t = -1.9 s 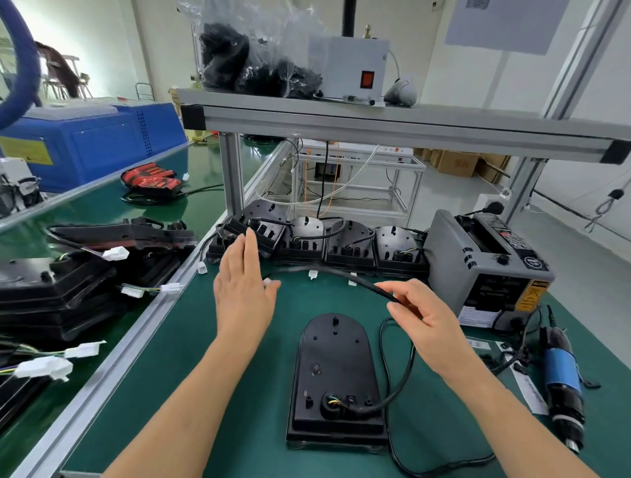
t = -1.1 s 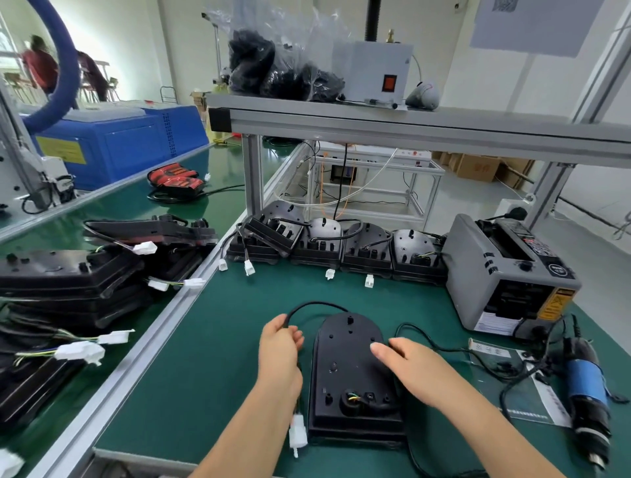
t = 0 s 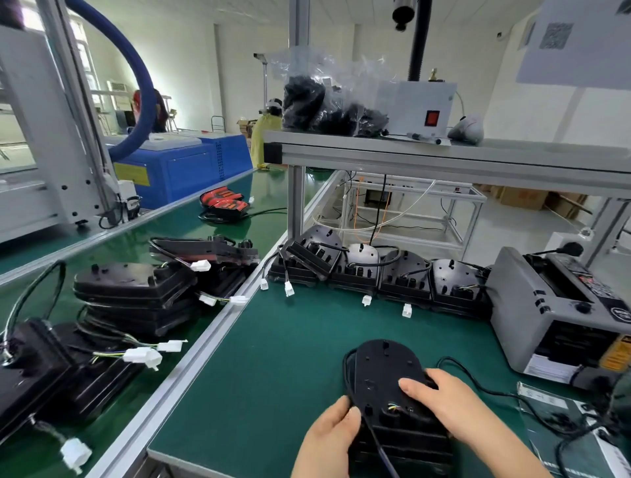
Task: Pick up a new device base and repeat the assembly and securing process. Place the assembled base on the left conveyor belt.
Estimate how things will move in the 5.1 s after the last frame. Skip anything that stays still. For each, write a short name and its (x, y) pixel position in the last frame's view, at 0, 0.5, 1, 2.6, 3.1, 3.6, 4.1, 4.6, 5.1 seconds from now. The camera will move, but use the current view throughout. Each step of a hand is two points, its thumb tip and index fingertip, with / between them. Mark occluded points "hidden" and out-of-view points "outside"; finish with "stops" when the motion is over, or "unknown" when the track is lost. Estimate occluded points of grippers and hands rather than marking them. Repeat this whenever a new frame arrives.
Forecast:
black device base with cable: (394, 404) (396, 398) (247, 257) hidden hidden (162, 271) stops
black device base with cable: (311, 259) (311, 259) (311, 259) (311, 259) (311, 259) (311, 259) (320, 259) (319, 253) (321, 227)
left hand: (367, 417)/(378, 401) (383, 426)/(388, 428) (244, 289)/(243, 287) unknown
right hand: (396, 378)/(409, 375) (405, 371)/(404, 365) (382, 333)/(371, 327) (384, 371)/(377, 364) (383, 371)/(377, 365) (388, 369)/(382, 363) (400, 364)/(396, 360) (402, 364)/(397, 357) (405, 368)/(398, 363)

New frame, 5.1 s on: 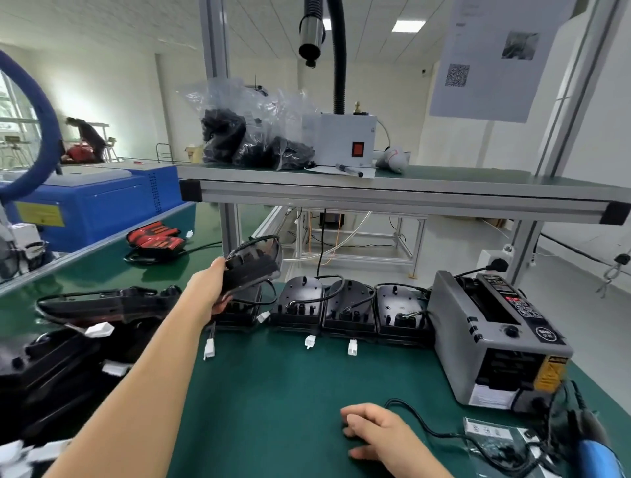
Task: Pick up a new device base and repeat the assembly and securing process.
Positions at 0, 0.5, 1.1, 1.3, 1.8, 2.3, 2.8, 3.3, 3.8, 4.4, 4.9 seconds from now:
black device base with cable: (250, 268) (280, 351) (326, 455) (326, 462) (327, 469) (329, 467) (325, 477) outside outside stops
left hand: (222, 260)/(232, 276) (227, 347)/(247, 347) (303, 477)/(288, 463) outside/(307, 466) outside outside/(332, 432) outside/(331, 442) outside/(331, 446) outside/(321, 434) outside/(331, 443) outside/(328, 440)
right hand: (348, 424)/(340, 419) (356, 426)/(345, 424) (366, 400)/(359, 388) (362, 394)/(353, 381) (354, 406)/(350, 385) (353, 429)/(355, 394) (359, 456)/(357, 417) (366, 460)/(365, 415) (530, 446)/(521, 449) (526, 438)/(543, 450) (528, 447)/(531, 440)

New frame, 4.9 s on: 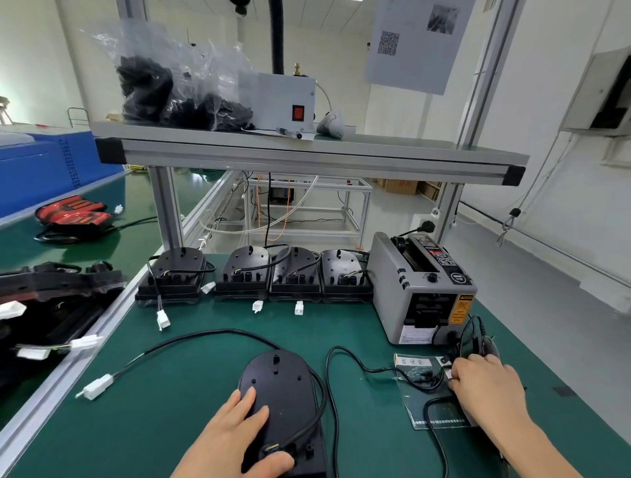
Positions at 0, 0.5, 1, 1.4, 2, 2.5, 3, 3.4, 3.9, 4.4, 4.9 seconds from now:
small black cable clamp: hidden hidden (342, 379) (328, 377) (317, 382) (322, 397) (293, 444) (287, 444) (286, 439) (287, 437) (290, 443)
left hand: (290, 467)/(276, 387) (289, 467)/(275, 383) (315, 378)/(321, 376) (318, 372)/(328, 377) (308, 371)/(310, 392) (279, 380)/(295, 393) (287, 451)/(288, 445) (282, 447)/(281, 449) (281, 449)/(281, 453) (283, 420)/(279, 443) (286, 430)/(284, 443)
right hand: (442, 368)/(446, 363) (435, 358)/(441, 368) (344, 378)/(351, 384) (327, 380)/(334, 388) (320, 387)/(318, 379) (321, 406)/(328, 411) (297, 456)/(308, 462) (283, 449)/(296, 448) (283, 441)/(291, 421) (281, 454)/(296, 438) (282, 456)/(295, 443)

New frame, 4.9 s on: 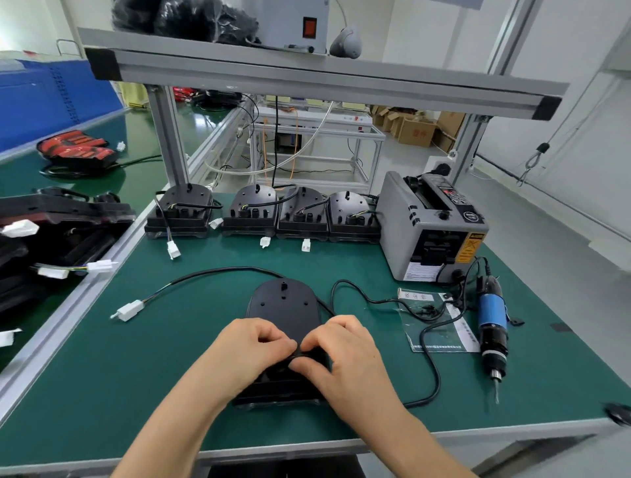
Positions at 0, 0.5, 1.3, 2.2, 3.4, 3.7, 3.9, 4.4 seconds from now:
left hand: (293, 343)/(291, 353) (295, 344)/(286, 357) (295, 344)/(289, 356) (290, 345)/(288, 356) (298, 357)/(300, 349) (296, 359)/(301, 352) (296, 361)/(303, 353) (290, 369)/(291, 358)
right hand: (289, 362)/(301, 353) (438, 299)/(432, 304) (399, 297)/(400, 309) (289, 342)/(304, 351) (291, 344)/(306, 353) (292, 342)/(301, 349) (291, 342)/(297, 352) (299, 352)/(305, 361)

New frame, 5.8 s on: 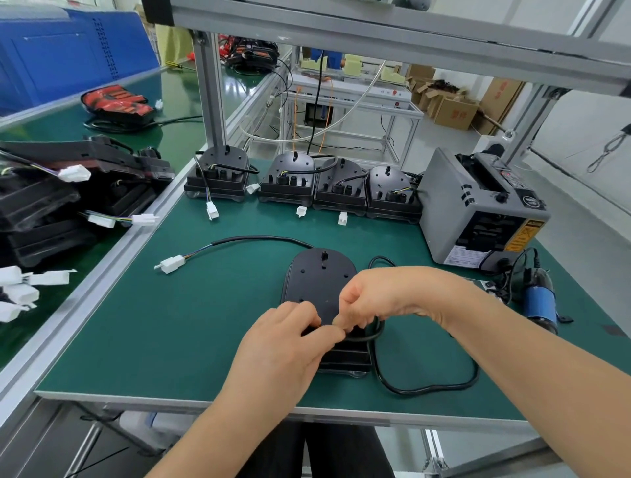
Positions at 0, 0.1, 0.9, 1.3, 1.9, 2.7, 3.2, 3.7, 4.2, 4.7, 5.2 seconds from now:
blue and black electric screwdriver: (539, 306) (539, 306) (539, 306) (539, 306) (539, 306) (537, 319) (544, 309) (564, 279) (449, 205) (401, 202) (400, 201)
left hand: (321, 346)/(336, 337) (323, 349)/(333, 340) (317, 342)/(324, 345) (315, 344)/(324, 345) (314, 337)/(323, 340) (316, 345)/(323, 345) (316, 347)/(324, 344) (317, 348)/(325, 345) (318, 343)/(328, 340) stops
right hand: (328, 324)/(344, 328) (327, 324)/(344, 326) (328, 320)/(344, 328) (327, 311)/(343, 326) (331, 311)/(343, 326) (515, 306)/(539, 309) (515, 300)/(536, 310) (571, 240)/(539, 259) (441, 174)/(438, 185) (388, 174)/(386, 182) (383, 175)/(381, 179)

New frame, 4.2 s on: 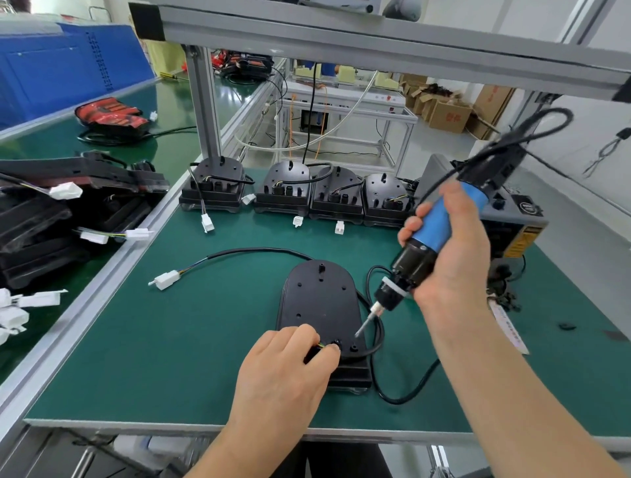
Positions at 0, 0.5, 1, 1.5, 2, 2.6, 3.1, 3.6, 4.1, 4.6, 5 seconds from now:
blue and black electric screwdriver: (446, 219) (394, 218) (393, 218) (394, 221) (387, 222) (376, 229) (414, 215) (542, 238) (556, 298) (546, 315) (542, 316)
right hand: (436, 186)/(433, 196) (382, 187)/(381, 195) (378, 188)/(376, 192) (380, 191)/(380, 192) (369, 192)/(368, 193) (352, 202)/(358, 202) (399, 181)/(398, 189) (532, 205)/(520, 218) (531, 274)/(546, 287) (521, 292)/(554, 303) (512, 291)/(554, 293)

